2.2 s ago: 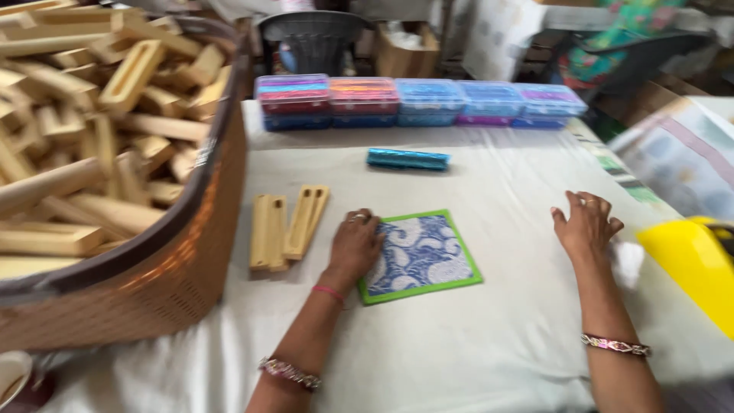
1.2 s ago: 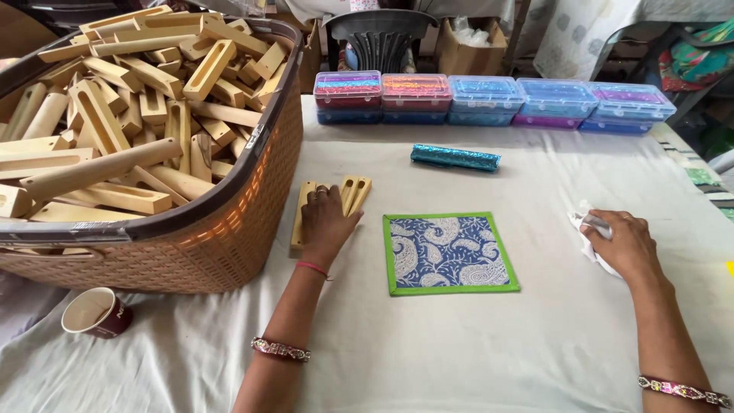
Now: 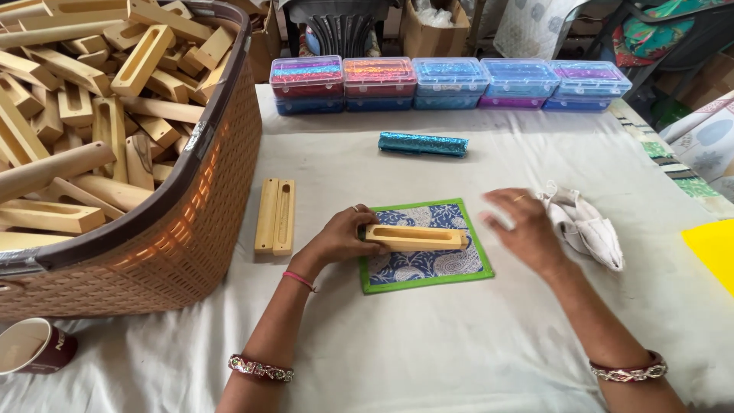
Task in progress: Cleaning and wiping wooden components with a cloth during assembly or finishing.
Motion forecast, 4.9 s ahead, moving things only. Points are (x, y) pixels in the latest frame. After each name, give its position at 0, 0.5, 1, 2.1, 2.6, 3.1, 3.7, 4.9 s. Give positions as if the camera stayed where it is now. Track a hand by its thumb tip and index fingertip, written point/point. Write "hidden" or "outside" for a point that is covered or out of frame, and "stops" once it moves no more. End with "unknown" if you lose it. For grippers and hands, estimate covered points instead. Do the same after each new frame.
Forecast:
wooden case lid half: (415, 236) (438, 220) (452, 215) (420, 232) (418, 231) (421, 232) (425, 215) (424, 211)
wooden case base half: (415, 245) (421, 239) (421, 239) (421, 243) (419, 242) (423, 243) (426, 226) (425, 223)
left hand: (387, 255)/(381, 225) (391, 260)/(387, 226) (388, 257)/(386, 231) (385, 258)/(383, 226) (385, 257)/(384, 224) (387, 255)/(385, 226) (387, 234)/(384, 212) (392, 229)/(383, 212)
right hand: (483, 220)/(484, 200) (470, 216)/(464, 208) (471, 232)/(470, 210) (443, 248)/(435, 224) (443, 250)/(433, 225) (463, 259)/(452, 216) (462, 236)/(459, 200) (465, 231)/(462, 203)

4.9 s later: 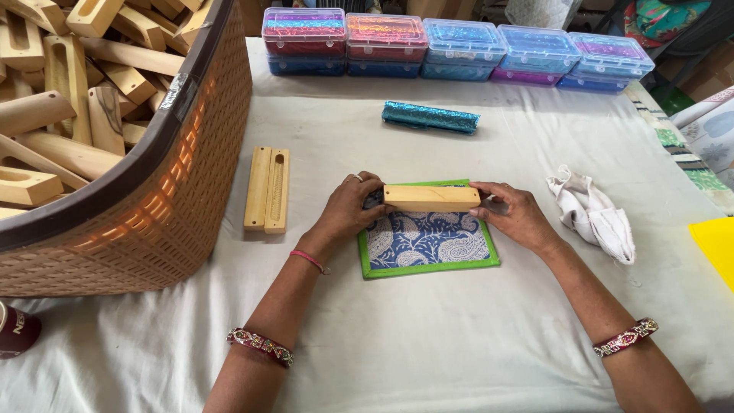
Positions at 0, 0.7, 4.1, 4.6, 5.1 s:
wooden case lid half: (431, 194) (432, 193) hidden hidden (409, 195)
wooden case base half: (431, 206) (432, 205) hidden hidden (408, 208)
left hand: (395, 211)/(386, 191) (412, 182)/(396, 208) outside outside outside

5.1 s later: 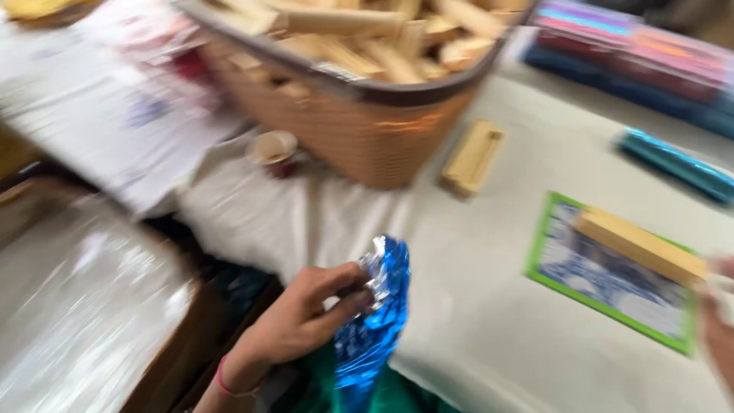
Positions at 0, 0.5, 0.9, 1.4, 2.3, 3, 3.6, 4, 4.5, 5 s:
blue and silver foil sheet: (374, 321) (607, 295) (623, 300) (613, 302) (619, 307) (631, 262) (641, 310) (647, 305) (648, 363) (640, 361)
left hand: (370, 297)/(372, 294) (603, 261)/(592, 261) (621, 288)/(610, 294) (601, 289)/(593, 299) (598, 290)/(587, 296) (585, 231)/(604, 229) (600, 280)/(599, 276) (594, 263)/(602, 263) (686, 370)/(685, 293) (638, 327)/(632, 290)
right hand: (674, 303)/(688, 274) (633, 316)/(658, 269) (621, 334)/(658, 279) (631, 323)/(632, 303) (656, 312)/(661, 300) (678, 329)/(679, 319) (693, 307)/(702, 290) (719, 312)/(712, 294) (659, 330)/(677, 301) (646, 320)/(665, 319)

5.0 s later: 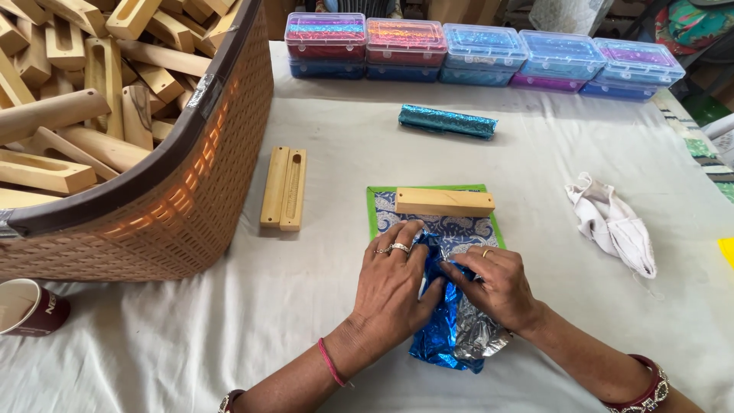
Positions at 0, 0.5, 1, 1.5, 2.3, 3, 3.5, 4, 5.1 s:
blue and silver foil sheet: (453, 307) (456, 301) (459, 274) (450, 212) (458, 253) (464, 288) (433, 287) (430, 281) (412, 295)
left hand: (438, 282)/(421, 254) (412, 267)/(416, 265) (398, 248)/(401, 242) (353, 220)/(360, 212) (379, 247)/(388, 219) (411, 304)/(431, 241) (380, 259)/(384, 238) (362, 244)/(370, 241) (370, 232)/(364, 234)
right hand: (445, 268)/(455, 260) (456, 258)/(457, 249) (481, 226)/(479, 231) (518, 199)/(514, 207) (518, 200)/(516, 209) (521, 216)/(508, 184) (478, 260)/(468, 251) (527, 212)/(514, 207) (457, 279)/(457, 251)

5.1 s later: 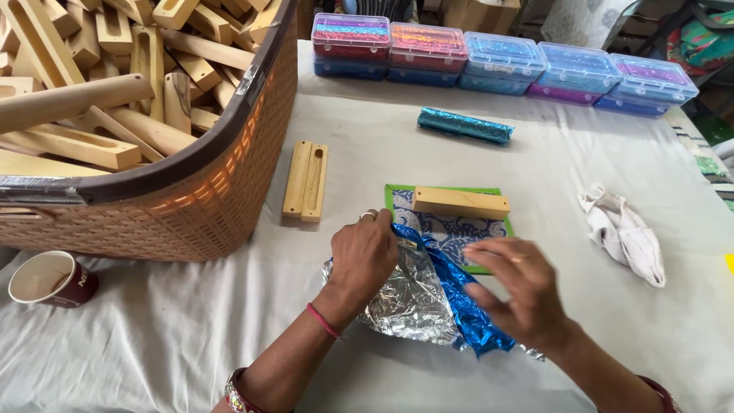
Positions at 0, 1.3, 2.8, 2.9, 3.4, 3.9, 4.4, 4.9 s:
blue and silver foil sheet: (427, 293) (488, 238) (414, 271) (415, 277) (433, 276) (436, 262) (419, 300) (405, 276)
left hand: (388, 229)/(382, 231) (442, 268)/(410, 193) (383, 230)/(385, 229) (388, 233)/(391, 236) (393, 233)/(402, 222) (355, 214)/(369, 220) (418, 245)/(414, 235) (394, 223)/(399, 222)
right hand: (475, 278)/(475, 251) (489, 234)/(487, 220) (475, 236)/(462, 213) (471, 232)/(460, 218) (475, 236)/(464, 227) (488, 228)/(483, 219) (475, 239)/(468, 221) (455, 268)/(464, 237)

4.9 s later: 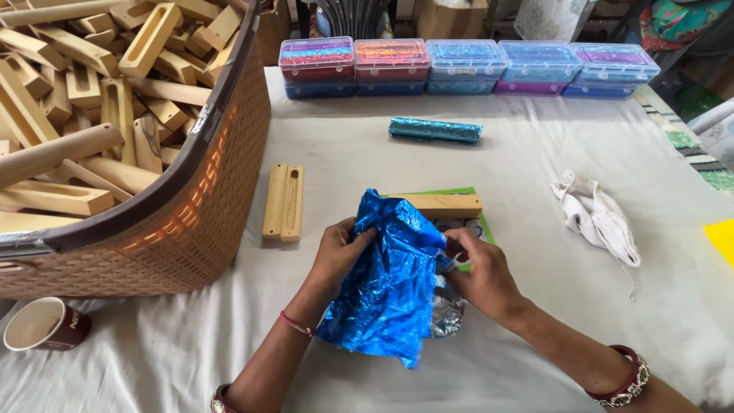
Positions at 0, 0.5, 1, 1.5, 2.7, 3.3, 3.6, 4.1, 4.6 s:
wooden case lid half: (436, 202) (436, 202) (436, 202) (436, 201) (533, 192) stops
wooden case base half: (442, 213) (442, 213) (442, 213) (433, 214) (529, 200) stops
blue and silver foil sheet: (390, 281) (413, 286) (413, 300) (413, 298) (429, 267) (431, 266) (431, 262) stops
left hand: (374, 231)/(380, 229) (378, 241)/(380, 242) (386, 252)/(382, 242) (386, 253)/(380, 242) (410, 241)/(408, 206) (423, 251)/(406, 210) (422, 247)/(405, 208) stops
right hand: (438, 268)/(443, 237) (454, 243)/(462, 207) (444, 255)/(446, 240) (447, 240)/(443, 204) (434, 214)/(433, 207) (419, 232)/(416, 208) (485, 229)/(493, 200) (456, 320)/(446, 295) (445, 299)/(441, 277)

